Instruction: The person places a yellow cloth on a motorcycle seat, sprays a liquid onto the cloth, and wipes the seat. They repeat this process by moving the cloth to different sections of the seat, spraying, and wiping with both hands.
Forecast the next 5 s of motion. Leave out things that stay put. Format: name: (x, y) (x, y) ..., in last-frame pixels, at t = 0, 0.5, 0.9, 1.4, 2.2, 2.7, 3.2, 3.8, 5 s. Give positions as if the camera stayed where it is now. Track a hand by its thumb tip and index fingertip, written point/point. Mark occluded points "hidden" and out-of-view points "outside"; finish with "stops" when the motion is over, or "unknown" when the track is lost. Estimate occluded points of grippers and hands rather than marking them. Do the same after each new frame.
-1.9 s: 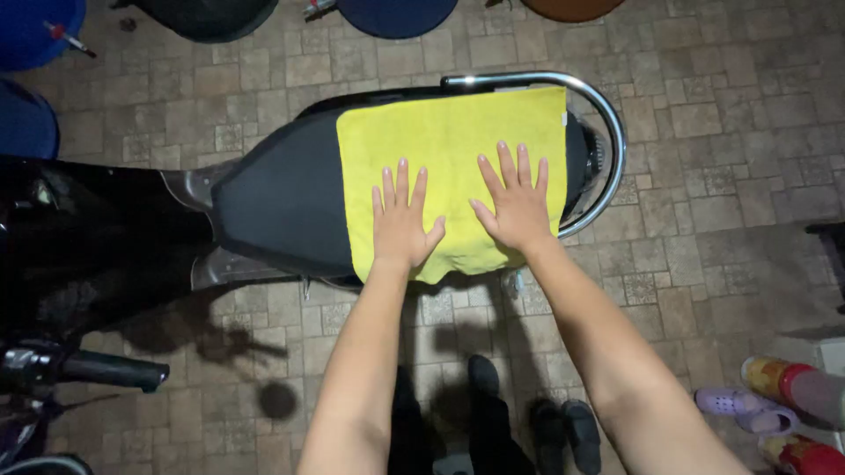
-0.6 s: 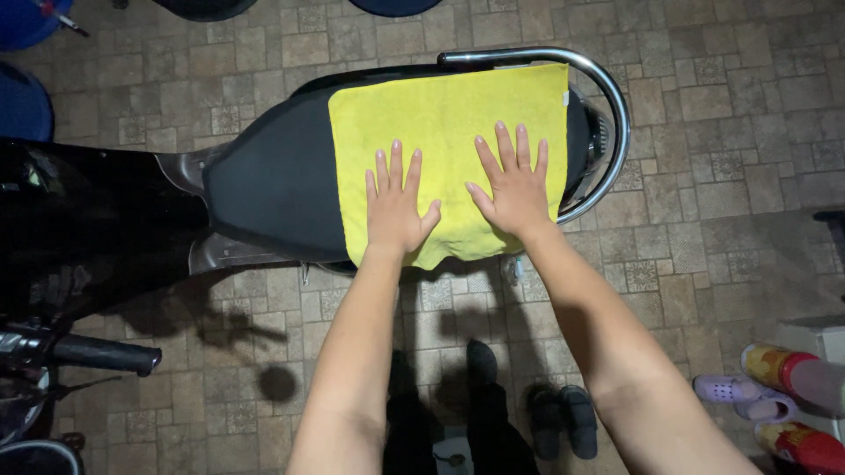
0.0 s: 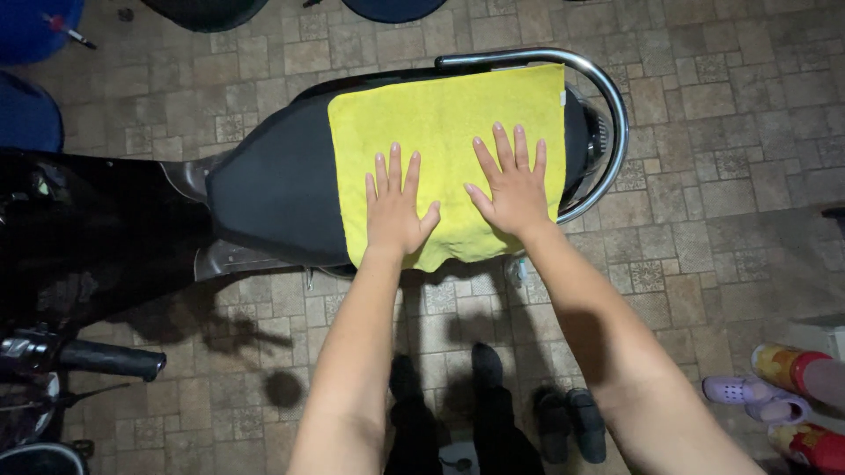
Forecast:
yellow cloth: (448, 165) (448, 165) (448, 165) (448, 165) (450, 183) (453, 180) (440, 257) stops
clear spray bottle with green nozzle: (516, 270) (516, 270) (516, 270) (516, 270) (516, 270) (516, 270) (516, 270) (516, 270) (526, 249)
left hand: (438, 206)/(416, 154) (417, 189)/(410, 153) (376, 165)/(371, 138) (363, 160)/(350, 142) (358, 177)/(357, 176) (374, 185)/(361, 170) (502, 253)/(509, 230) (559, 306)/(564, 289) (545, 267)/(556, 250)
right hand: (467, 188)/(474, 140) (474, 174)/(479, 139) (514, 135)/(523, 111) (537, 122)/(545, 111) (540, 133)/(545, 133) (540, 148)/(552, 126) (581, 214)/(591, 193) (618, 306)/(625, 294) (536, 265)/(548, 249)

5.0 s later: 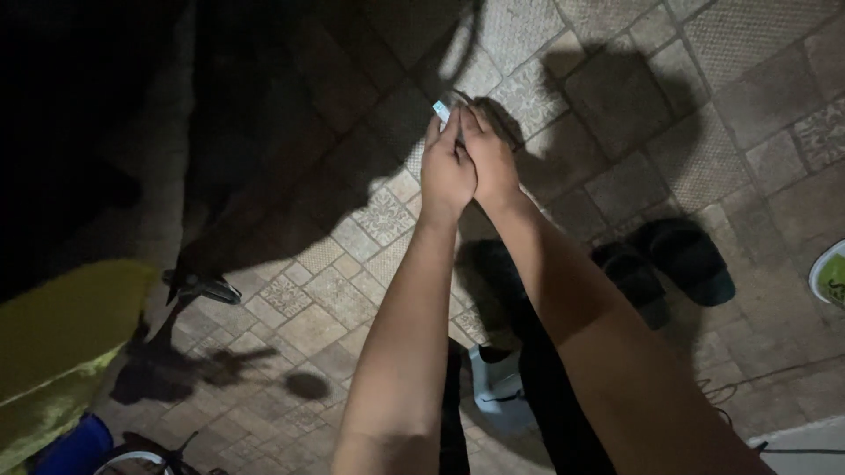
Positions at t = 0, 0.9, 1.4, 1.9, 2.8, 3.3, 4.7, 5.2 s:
clear spray bottle with green nozzle: (452, 119) (462, 348) outside outside outside outside outside (244, 350)
left hand: (459, 144)/(460, 106) outside/(446, 462) unknown
right hand: (456, 143)/(460, 106) (469, 458)/(448, 406) outside unknown

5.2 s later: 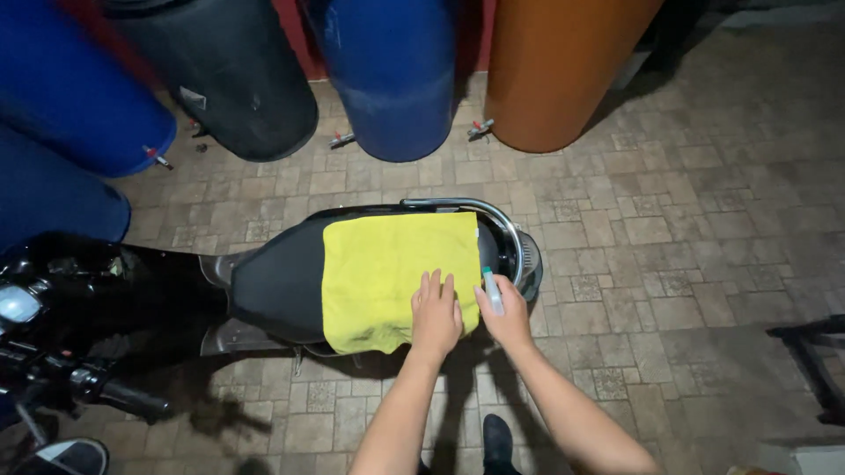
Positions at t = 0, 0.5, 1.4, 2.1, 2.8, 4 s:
clear spray bottle with green nozzle: (494, 296) (482, 299) (515, 311) (538, 330) (527, 335) (517, 331)
left hand: (455, 303)/(451, 276) (467, 308)/(466, 281) (522, 348)/(516, 321) (543, 365)/(537, 346) (538, 368)/(531, 350) (527, 364)/(520, 348)
right hand: (476, 290)/(483, 280) (465, 289)/(473, 282) (499, 298)/(508, 297) (526, 322)/(534, 321) (515, 327)/(523, 321) (505, 325)/(514, 322)

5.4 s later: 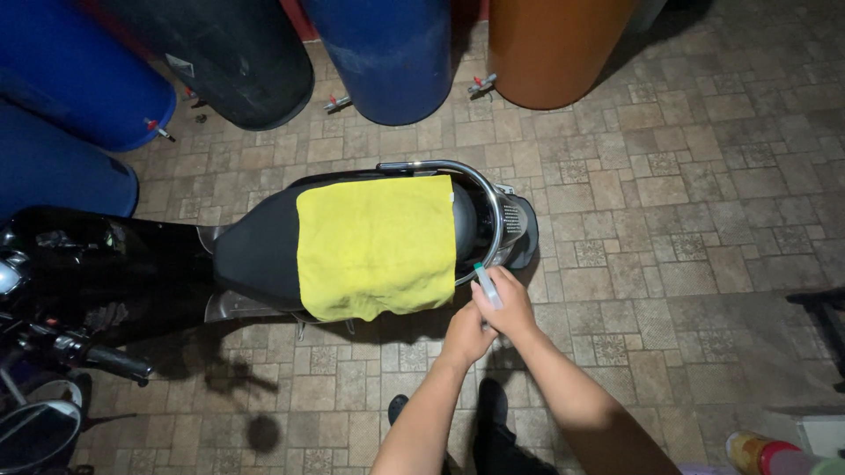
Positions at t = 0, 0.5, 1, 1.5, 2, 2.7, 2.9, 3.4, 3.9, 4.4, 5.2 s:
clear spray bottle with green nozzle: (488, 292) (488, 291) (488, 289) (488, 288) (484, 285) (481, 284) (481, 284) (479, 284) (479, 283) (478, 284) (454, 293)
left hand: (498, 325)/(494, 308) (497, 324)/(492, 308) (495, 322)/(491, 302) (495, 321)/(491, 302) (493, 318)/(488, 299) (488, 318)/(483, 297) (489, 318)/(484, 296) (487, 318)/(480, 298) (484, 318)/(479, 299) (481, 318)/(478, 298) (452, 327)/(453, 302)
right hand: (474, 285)/(482, 281) (473, 284)/(482, 282) (473, 281)/(481, 279) (474, 280)/(481, 277) (469, 279)/(478, 276) (466, 276)/(475, 275) (466, 277)/(475, 275) (465, 275)/(473, 272) (464, 277)/(471, 272) (460, 278)/(469, 271) (435, 288)/(446, 281)

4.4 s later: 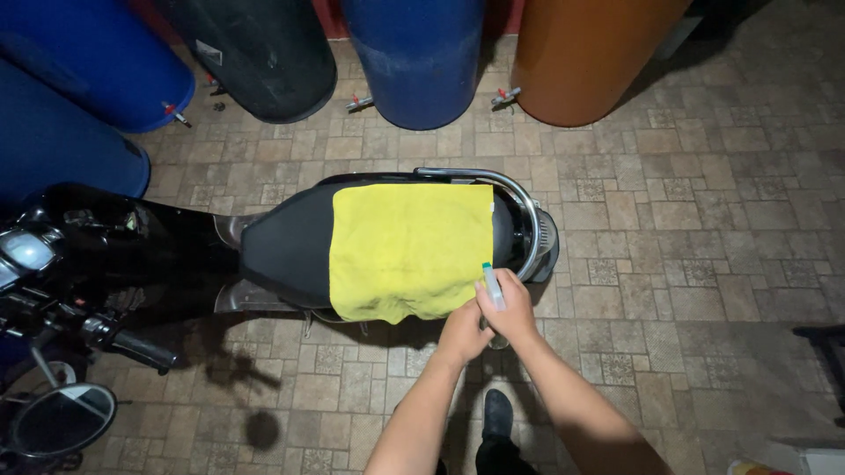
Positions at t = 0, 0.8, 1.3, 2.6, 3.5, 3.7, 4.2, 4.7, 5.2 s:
clear spray bottle with green nozzle: (494, 292) (477, 296) (471, 301) (483, 315) (483, 335) (491, 353) (509, 376) (515, 354) (512, 351)
left hand: (495, 326)/(492, 306) (465, 333)/(468, 308) (451, 339)/(457, 314) (479, 351)/(479, 324) (471, 360)/(477, 336) (480, 371)/(487, 356) (515, 380)/(523, 369) (518, 363)/(525, 358) (512, 358)/(522, 353)
right hand: (477, 284)/(486, 279) (452, 292)/(463, 286) (438, 297)/(452, 291) (464, 326)/(473, 307) (464, 338)/(477, 318) (479, 356)/(492, 338) (513, 374)/(527, 361) (520, 359)/(529, 350) (515, 358)/(524, 346)

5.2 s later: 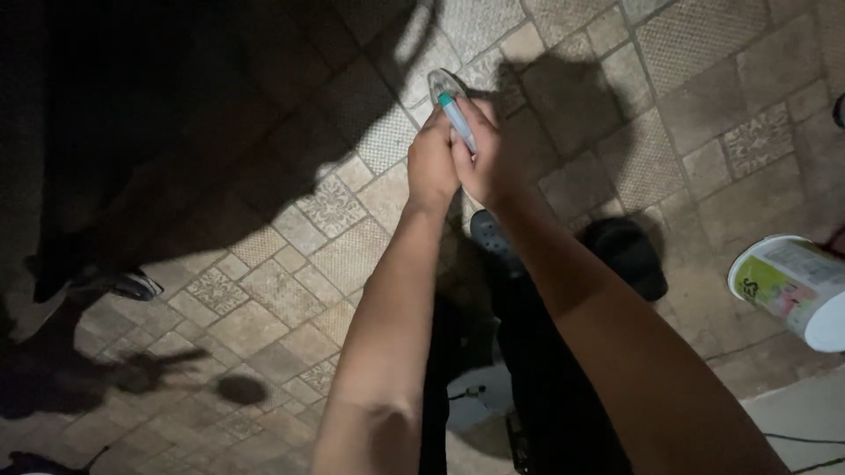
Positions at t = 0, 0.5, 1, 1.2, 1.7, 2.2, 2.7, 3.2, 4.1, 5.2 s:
clear spray bottle with green nozzle: (456, 116) (445, 123) (436, 126) (431, 152) (431, 152) (431, 152) (431, 152) (431, 152) hidden hidden
left hand: (454, 134)/(465, 109) (452, 140)/(453, 117) (442, 153)/(437, 121) (423, 170)/(411, 135) (392, 263)/(376, 213) outside outside outside outside outside
right hand: (454, 135)/(455, 99) (451, 143)/(452, 116) (441, 154)/(448, 118) (436, 166)/(441, 128) (372, 269)/(354, 218) (26, 420)/outside (78, 243)/outside (59, 124)/outside outside outside

